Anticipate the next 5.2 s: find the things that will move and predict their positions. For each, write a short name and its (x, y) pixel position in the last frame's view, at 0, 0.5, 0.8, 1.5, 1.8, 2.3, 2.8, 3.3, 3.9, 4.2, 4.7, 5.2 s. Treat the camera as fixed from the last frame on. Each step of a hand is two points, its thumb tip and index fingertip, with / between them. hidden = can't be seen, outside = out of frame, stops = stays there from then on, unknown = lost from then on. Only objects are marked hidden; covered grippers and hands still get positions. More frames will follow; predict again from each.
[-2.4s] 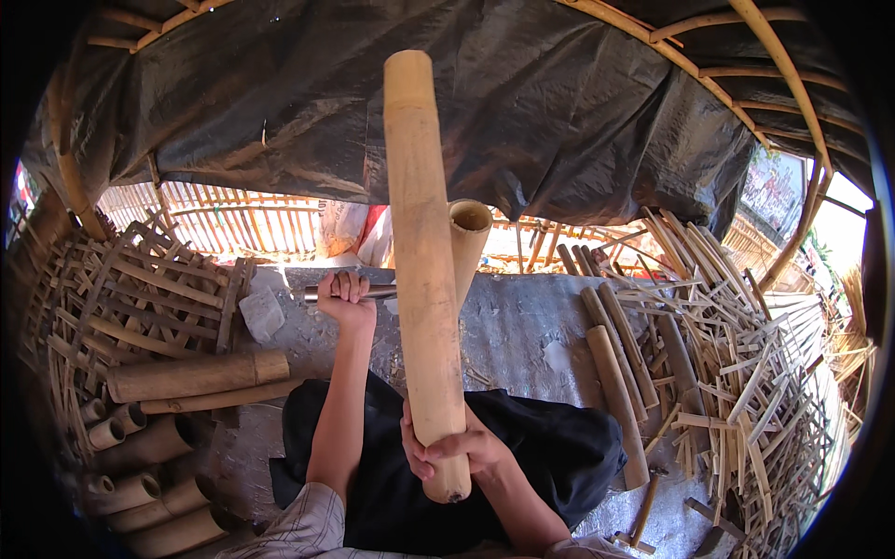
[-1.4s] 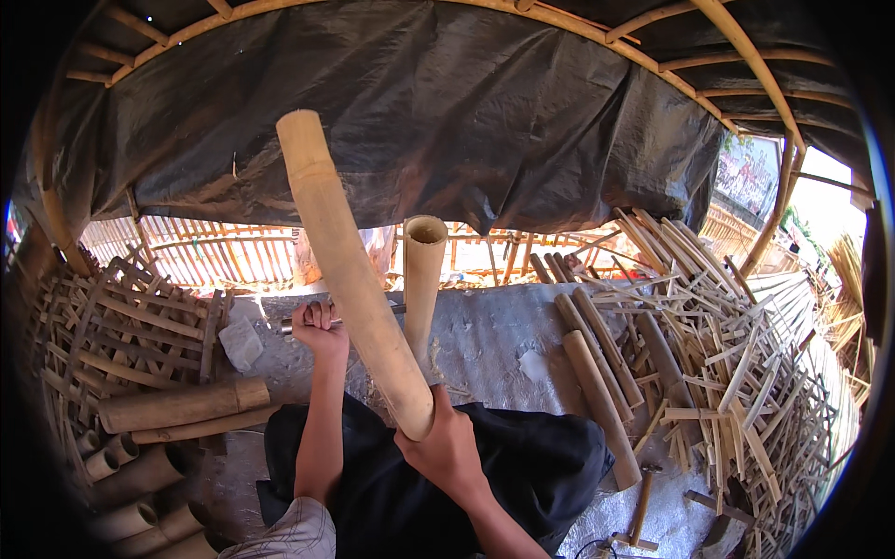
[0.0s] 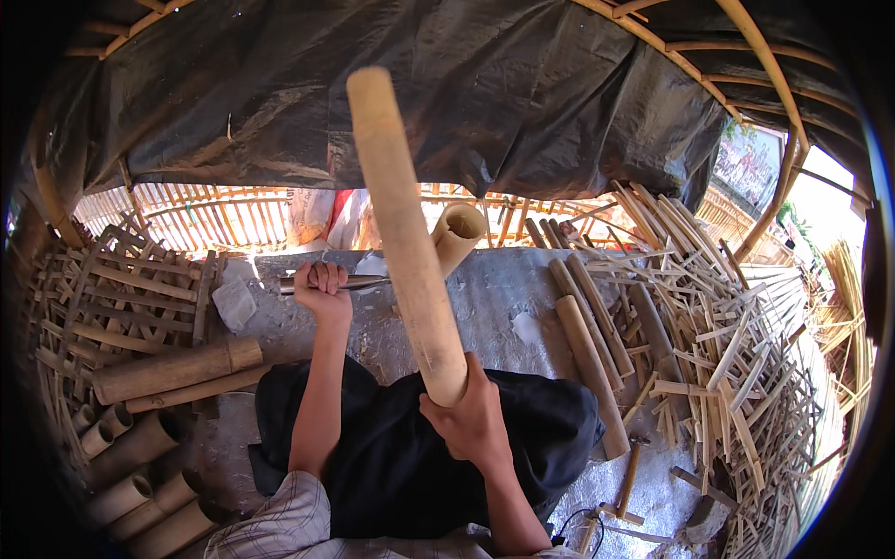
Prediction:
bamboo club: (408, 252) (431, 256) (419, 313) (387, 319) (405, 314) (446, 271) (362, 282) (334, 309) (368, 273) (373, 249) (381, 265) (370, 274)
metal chisel: (350, 282) (394, 301) (381, 300) (351, 298) (338, 284) (339, 274) (320, 273) (297, 283) (315, 263) (310, 262) stops
split bamboo tube: (450, 249) (493, 314) (472, 313) (448, 311) (432, 260) (413, 256) (398, 225) (379, 226) (397, 223) (391, 216) (391, 219) (380, 214)
left hand: (305, 261)/(311, 285) (351, 268)/(353, 295) (343, 272)/(346, 298) (325, 275)/(329, 298) (291, 267)/(299, 286) (288, 259)/(294, 275) (287, 262)/(295, 272) (259, 269)/(272, 286) (270, 249)/(278, 267) (262, 251)/(269, 268) (269, 252)/(274, 266) (265, 255)/(270, 273)
right hand: (424, 397)/(449, 371) (445, 392)/(466, 369) (437, 409)/(453, 385) (407, 414)/(419, 391) (409, 416)/(414, 395) (435, 377)/(441, 350) (408, 353)/(421, 326) (384, 383)/(395, 360) (404, 358)/(418, 338) (417, 344)/(433, 320) (424, 349)/(438, 318) (409, 360)/(426, 330)

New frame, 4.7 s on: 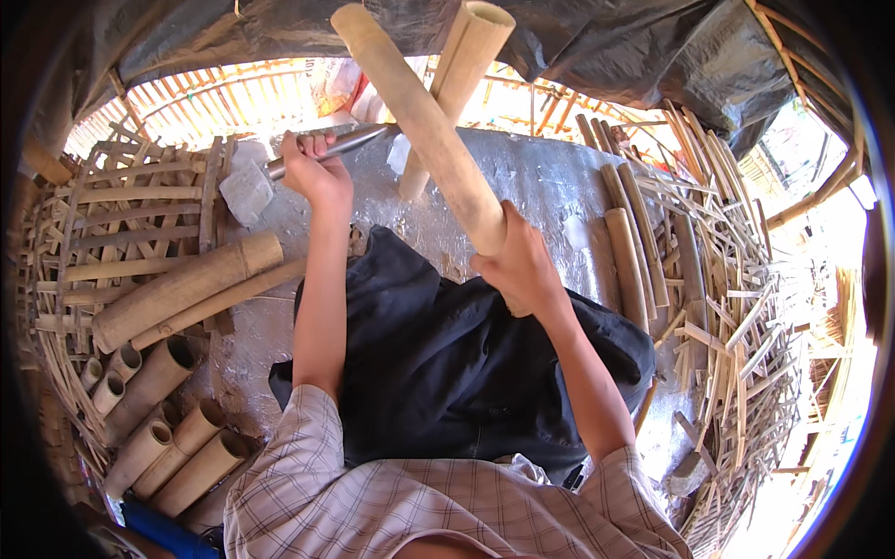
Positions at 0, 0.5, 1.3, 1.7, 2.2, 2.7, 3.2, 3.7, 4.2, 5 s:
bamboo club: (436, 147) (422, 157) (449, 128) (480, 121) (456, 125) (464, 111) (471, 112) (455, 122) (436, 131) (426, 197)
metal chisel: (344, 144) (337, 144) (338, 144) (343, 145) (337, 146) (343, 147) (349, 148) (348, 149) (346, 150) (348, 192)
split bamboo tube: (449, 92) (435, 85) (423, 141) (433, 130) (418, 152) (431, 130) (433, 134) (461, 83) (448, 92) (415, 99)
left hand: (287, 131)/(294, 148) (281, 136)/(289, 157) (282, 136)/(288, 156) (285, 137)/(293, 155) (281, 140)/(290, 155) (287, 138)/(295, 158) (292, 136)/(301, 157) (292, 137)/(300, 156) (293, 140)/(300, 157) (316, 210)/(314, 203)
right hand: (483, 253)/(500, 216) (464, 265)/(484, 229) (464, 265)/(481, 231) (454, 285)/(467, 244) (463, 279)/(485, 245) (475, 262)/(497, 227) (489, 257)/(515, 230) (492, 250)/(516, 221) (483, 250)/(504, 222) (440, 311)/(440, 289)

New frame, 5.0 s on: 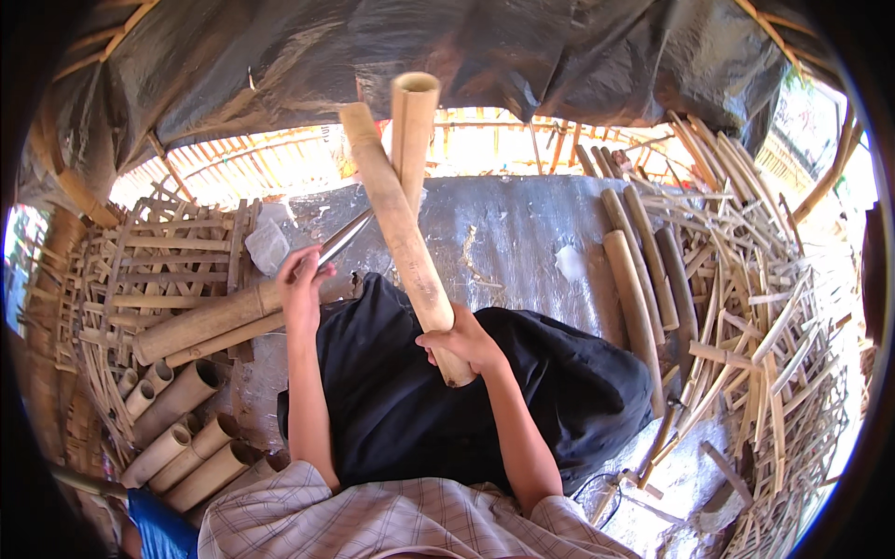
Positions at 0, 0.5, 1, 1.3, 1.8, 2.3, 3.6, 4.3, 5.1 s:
bamboo club: (403, 240) (369, 266) (527, 249) (553, 269) (555, 268) (584, 268) (541, 238) (564, 204) (553, 243)
metal chisel: (338, 240) (340, 258) (435, 221) (523, 241) (520, 236) (507, 236) (477, 225) stops
split bamboo tube: (411, 154) (331, 168) (454, 215) (466, 273) stops
left hand: (314, 256)/(314, 251) (342, 294)/(335, 274) (403, 234)/(407, 211) (475, 219)/(494, 200) (504, 262)/(505, 239) (509, 243)/(495, 239) (500, 226)/(490, 240) stops
right hand: (418, 341)/(422, 323) (401, 355)/(396, 326) (505, 290)/(493, 281) (537, 269)/(524, 272) (552, 266)/(533, 269) (599, 275)/(586, 281) (532, 337)/(549, 303) (568, 295)/(593, 242) (540, 301)/(563, 273)

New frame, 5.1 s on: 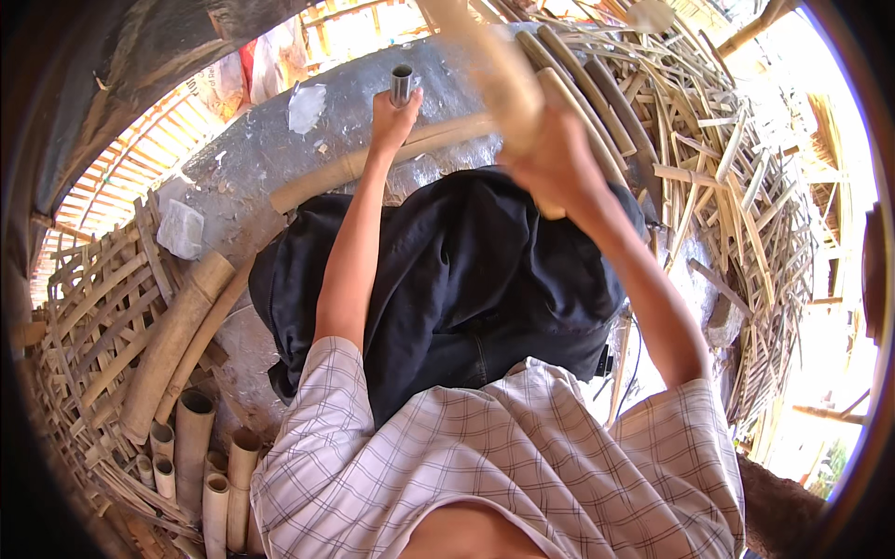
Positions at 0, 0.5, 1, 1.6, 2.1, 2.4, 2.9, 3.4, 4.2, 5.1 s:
bamboo club: (503, 84) (508, 73) (538, 55) (542, 121) (530, 126) (493, 125) (540, 67) (410, 107) (443, 42) (482, 73)
metal chisel: (400, 95) (395, 95) (402, 92) (315, 98) (277, 80) (296, 89) (304, 95) (285, 119) (340, 111) (339, 110)
split bamboo tube: (394, 148) (394, 148) (394, 148) (365, 122) (329, 63) (337, 40) (346, 27) (323, 9) (421, 49) (411, 41)
left hand: (421, 93)/(416, 114) (417, 92)/(410, 102) (423, 89)/(417, 110) (336, 72)/(327, 99) (207, 73)/(219, 99) (233, 87)/(249, 110) (256, 109)/(270, 121) (258, 138)/(264, 161) (293, 128)/(306, 152) (283, 129)/(299, 156)
right hand: (509, 149)/(522, 114) (505, 125)/(518, 78) (517, 98)/(539, 60) (525, 195)/(529, 186) (520, 189)/(514, 185) (494, 209)/(491, 193) (518, 228)/(517, 203) (508, 214)/(512, 176) (533, 141)/(535, 88) (522, 175)/(531, 138)

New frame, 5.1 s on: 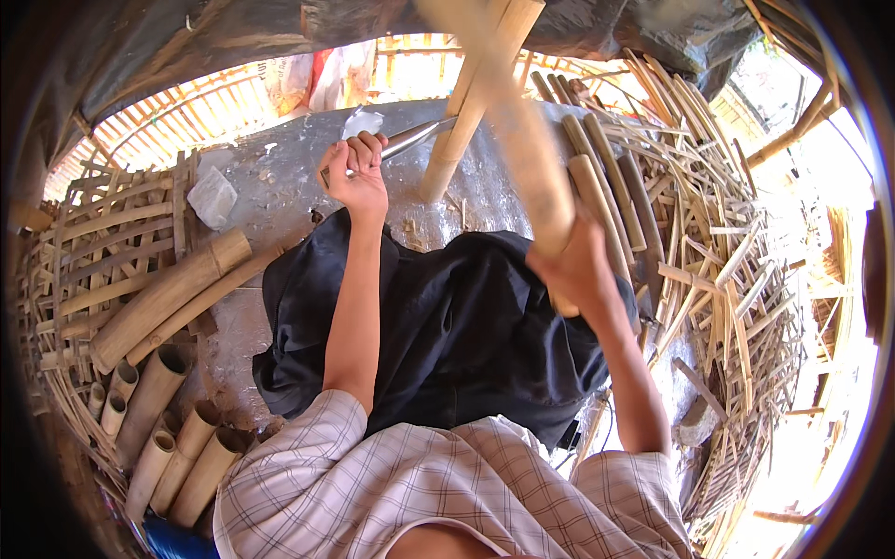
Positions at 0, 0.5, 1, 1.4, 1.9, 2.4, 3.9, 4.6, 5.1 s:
bamboo club: (524, 147) (464, 189) (426, 184) (431, 188) (425, 200) (429, 147) (473, 244) (468, 222) (495, 180)
metal chisel: (396, 144) (388, 151) (374, 139) (378, 135) (368, 147) (382, 153) (414, 177) (396, 168) (408, 164)
split bamboo tube: (470, 101) (483, 79) (467, 54) (471, 48) (467, 61) (492, 66) (512, 176) (490, 141) (507, 130)
left hand: (344, 144)/(349, 172) (336, 148)/(344, 175) (312, 153)/(321, 178) (310, 154)/(319, 183) (305, 160)/(316, 187) (310, 160)/(319, 187) (345, 153)/(349, 177) (329, 156)/(335, 173) (354, 147)/(362, 162)
right hand: (536, 244)/(551, 214) (472, 313)/(476, 292) (444, 318)/(442, 307) (459, 328)/(450, 309) (462, 345)/(446, 324) (441, 347)/(435, 318) (467, 323)/(471, 306) (468, 306)/(482, 287) (524, 266)/(545, 235)

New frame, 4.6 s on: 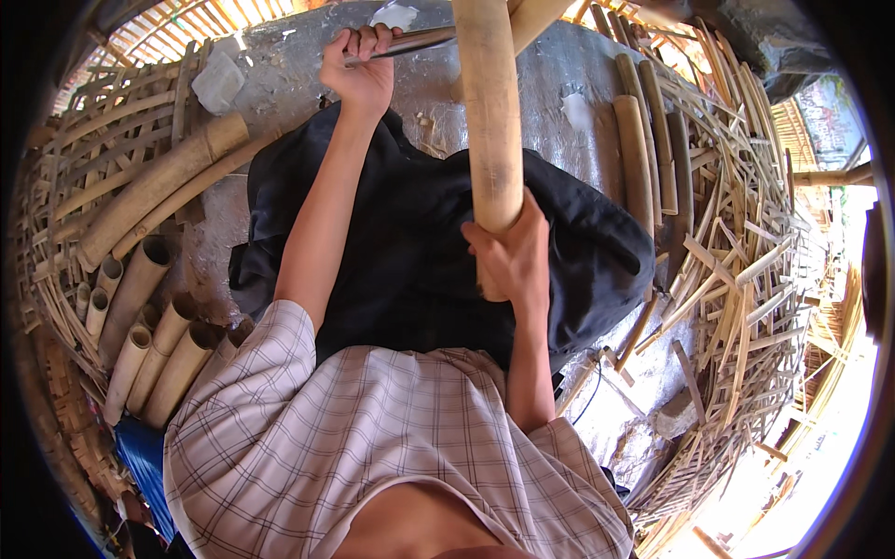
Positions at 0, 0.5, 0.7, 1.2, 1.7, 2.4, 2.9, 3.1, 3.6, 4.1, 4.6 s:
bamboo club: (492, 126) (532, 88) (532, 68) (501, 48) (524, 65) (532, 70) (524, 64) (514, 64) (528, 73) (546, 69) (527, 74)
split bamboo tube: (531, 21) (556, 14) outside (557, 21) stops
black cloth: (434, 249) (434, 249) (434, 249) (429, 248) (435, 268) (440, 253) (446, 254) (436, 245) (438, 250) (438, 268) (437, 274)
left hand: (343, 34)/(348, 53) (374, 27)/(380, 42) (383, 26)/(390, 22) (447, 233)/(436, 217) (476, 477)/(473, 465) (571, 316)/(589, 261) (497, 160)/(505, 148) (492, 325)/(514, 300) (500, 396)/(507, 392) (517, 464)/(529, 435) (323, 199)/(306, 185)
right hand: (473, 219)/(493, 202) (547, 190)/(578, 162) (551, 180)/(582, 151) (527, 166)/(553, 136) (556, 159)/(578, 127) (554, 163)/(577, 129) (548, 145)/(568, 115) (539, 141)/(558, 108) (552, 150)/(573, 122) (573, 148)/(590, 122) (539, 157)/(563, 133)

